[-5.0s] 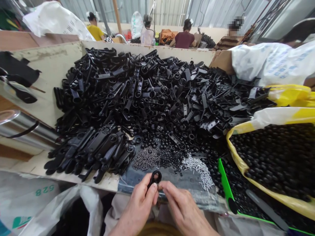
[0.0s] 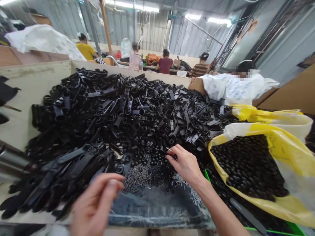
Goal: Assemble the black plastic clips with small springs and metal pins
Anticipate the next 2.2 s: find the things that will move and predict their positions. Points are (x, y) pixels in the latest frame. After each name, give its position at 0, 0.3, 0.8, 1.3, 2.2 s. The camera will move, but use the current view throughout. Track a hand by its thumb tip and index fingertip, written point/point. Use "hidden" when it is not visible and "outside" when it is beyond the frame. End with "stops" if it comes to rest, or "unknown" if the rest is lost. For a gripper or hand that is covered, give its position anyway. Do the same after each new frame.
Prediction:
black plastic clip body with ring end: hidden (146, 201) (145, 195) (149, 204) (160, 217)
small metal pin: (169, 149) (154, 199) (169, 140) hidden hidden
small round black cap: hidden hidden hidden (154, 189) (163, 211)
left hand: (129, 183)/(132, 184) (153, 182)/(157, 184) (153, 186)/(155, 178) (159, 198)/(159, 193) (166, 217)/(168, 213)
right hand: (167, 157)/(167, 158) (153, 191)/(154, 190) (172, 141)/(170, 143) (161, 184)/(155, 186) (173, 215)/(164, 208)

